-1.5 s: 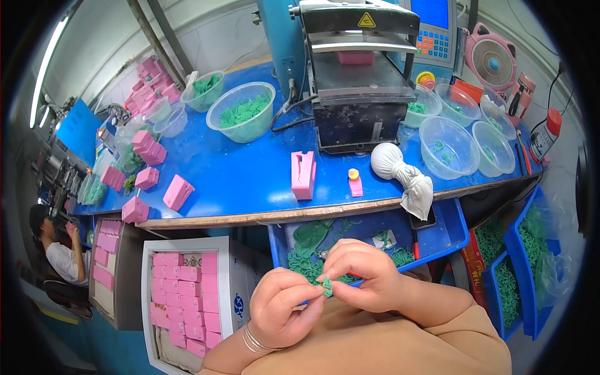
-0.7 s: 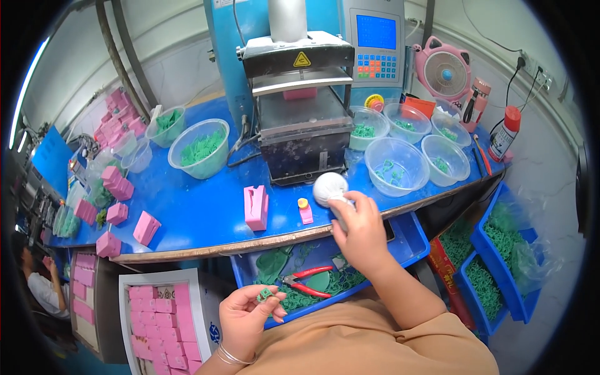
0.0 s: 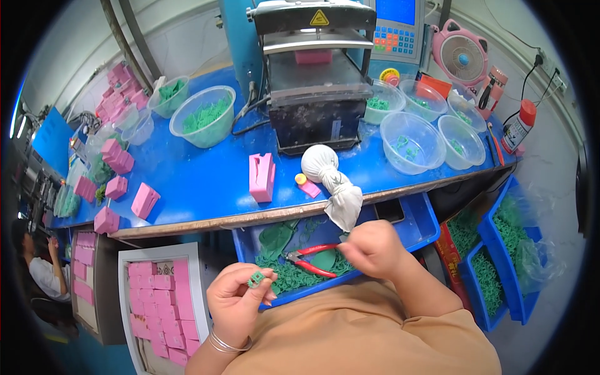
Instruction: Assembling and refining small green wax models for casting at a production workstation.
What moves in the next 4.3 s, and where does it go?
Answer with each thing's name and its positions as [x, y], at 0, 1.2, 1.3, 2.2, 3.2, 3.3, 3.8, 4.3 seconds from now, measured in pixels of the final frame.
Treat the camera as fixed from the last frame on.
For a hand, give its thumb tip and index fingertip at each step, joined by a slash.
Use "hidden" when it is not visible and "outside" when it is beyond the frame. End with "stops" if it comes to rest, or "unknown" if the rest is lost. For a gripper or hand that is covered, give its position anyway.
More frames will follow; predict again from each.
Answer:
small green wax ring model: [255, 279] [273, 282] [282, 285] [288, 288] [292, 304] [294, 303] stops
wooden-handled craft knife: hidden hidden hidden [349, 166] [387, 296] [381, 304] [368, 315] [366, 311]
left hand: [266, 281]/[267, 273] [285, 280]/[285, 276] [289, 282]/[292, 277] [290, 289]/[295, 281] [291, 300]/[297, 289] [290, 301]/[298, 291] [290, 301]/[298, 288] [289, 305]/[292, 294]
right hand: [341, 249]/[357, 252] [337, 170]/[336, 158] [334, 173]/[332, 159] [363, 204]/[353, 181] [327, 312]/[329, 301] [325, 316]/[327, 302] [314, 316]/[325, 303] [311, 313]/[323, 306]

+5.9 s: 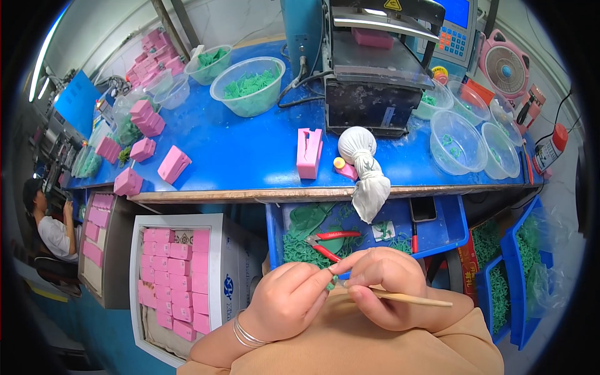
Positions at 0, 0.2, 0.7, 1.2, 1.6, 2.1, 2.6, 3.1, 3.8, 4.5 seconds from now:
small green wax ring model: [332, 282] [332, 282] [330, 281] [329, 280] [328, 280] [321, 276] [326, 278] [335, 278] [331, 284] [336, 290]
wooden-handled craft knife: [398, 297] [401, 293] [401, 290] [401, 290] [394, 306] [392, 293] [390, 285] [388, 278] [422, 291] [405, 316]
right hand: [347, 292]/[357, 285] [350, 289]/[358, 284] [351, 287]/[359, 283] [350, 288]/[357, 284] [352, 298]/[354, 285] [376, 228]/[380, 229] [387, 284]/[388, 278] [396, 288]/[398, 282] [443, 306]/[401, 276] [365, 309]/[368, 301]

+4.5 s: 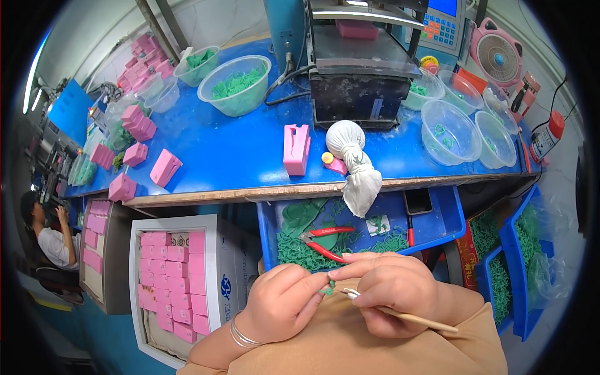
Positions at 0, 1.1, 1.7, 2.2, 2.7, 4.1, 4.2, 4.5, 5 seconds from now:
small green wax ring model: [328, 288] [331, 287] [323, 286] [321, 289] [323, 294] [315, 286] [314, 285] [314, 283] [317, 269]
wooden-handled craft knife: [398, 313] [393, 316] [422, 292] [402, 303] [401, 311] [383, 274] [378, 274] [358, 287] [363, 281]
left hand: [314, 289]/[325, 279] [318, 289]/[327, 276] [313, 284]/[325, 273] [318, 290]/[326, 278] [315, 295]/[326, 282] [326, 288]/[336, 276] [324, 288]/[335, 276] [326, 289]/[336, 274] [320, 279]/[329, 265]
right hand: [358, 307]/[359, 299] [349, 309]/[357, 297] [368, 292]/[371, 281] [352, 305]/[365, 293] [349, 308]/[361, 301] [352, 279]/[352, 266] [343, 283]/[346, 267] [327, 292]/[328, 281] [331, 285]/[335, 279]

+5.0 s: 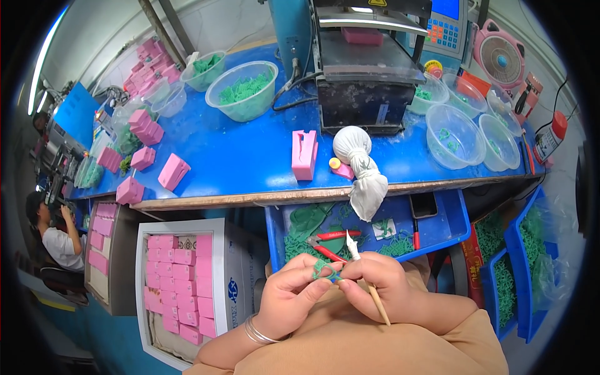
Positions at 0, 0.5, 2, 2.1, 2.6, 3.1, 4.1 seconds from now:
wooden-handled craft knife: [369, 283] [366, 288] [384, 307] [384, 309] [386, 304] [393, 283] [370, 294]
left hand: [328, 281]/[337, 267] [324, 282]/[332, 273] [319, 277]/[328, 278] [320, 278]/[328, 279] [320, 280]/[329, 282] [322, 273]/[333, 275] [334, 291]/[327, 284]
right hand: [338, 287]/[343, 282] [334, 289]/[339, 281] [354, 297]/[352, 292] [353, 299]/[351, 293] [355, 298]/[351, 294] [361, 286]/[355, 278] [330, 296]/[330, 291]

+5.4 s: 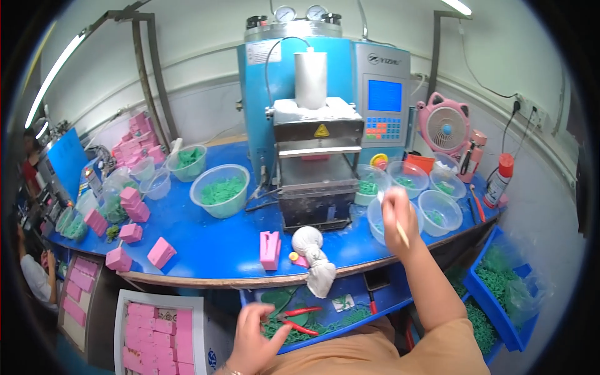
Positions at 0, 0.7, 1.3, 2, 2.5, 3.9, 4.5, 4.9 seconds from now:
white cloth powder bag: [314, 258] [314, 258] [314, 258] [314, 258] [314, 258] [311, 246] [319, 284] [275, 308]
wooden-handled craft knife: [397, 223] [347, 244] stops
pink split rubber mold: [270, 250] [286, 262] [278, 306] [242, 309] [256, 321] [247, 310] [245, 308] [253, 307]
left hand: [283, 322]/[270, 309] [287, 279]/[275, 254] [295, 333]/[269, 304] [209, 279]/[244, 290] [221, 294]/[268, 301] [226, 295]/[251, 291] [209, 291]/[251, 290] [226, 289]/[263, 290]
right hand: [381, 205]/[383, 202] [311, 271]/[304, 255] [291, 298]/[297, 285] [294, 342]/[279, 331] [277, 320]/[273, 312] [307, 262]/[325, 239] [311, 309]/[312, 290] [286, 325]/[287, 309]

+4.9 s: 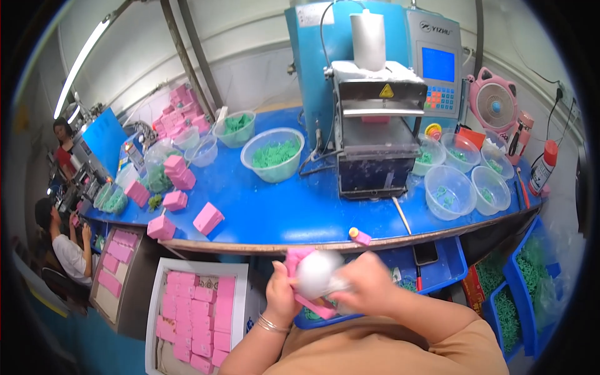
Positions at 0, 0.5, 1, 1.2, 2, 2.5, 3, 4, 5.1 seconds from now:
white cloth powder bag: [323, 277] [372, 206] [385, 212] stops
pink split rubber mold: [300, 277] [312, 283] [322, 291] [327, 299] [341, 319] [342, 295] [330, 303] [336, 290] [344, 232]
small pink mold insert with yellow plug: [360, 236] [360, 236] [342, 262] [329, 285] hidden hidden hidden hidden hidden
pink rubber mold block: [376, 119] [376, 119] [376, 119] [376, 119] [376, 119] [376, 119] [376, 119] [376, 119] [377, 209]
clear plastic plate: [377, 134] [377, 134] [377, 134] [377, 134] [377, 134] [377, 134] [377, 134] [377, 134] [379, 247]
left hand: [272, 258]/[310, 260] [322, 292]/[319, 267] [308, 293]/[314, 269] [314, 295]/[320, 273] [335, 310]/[337, 295] [334, 300]/[331, 287] [330, 299]/[326, 289] [334, 302]/[340, 275] [354, 266]/[335, 195]
right hand: [331, 296]/[333, 279] [367, 220]/[381, 207] [345, 265]/[347, 259] [347, 290]/[347, 282] [330, 307]/[344, 292] [341, 295]/[339, 280] [334, 312]/[338, 295] [340, 303]/[340, 281] [392, 268]/[366, 245]

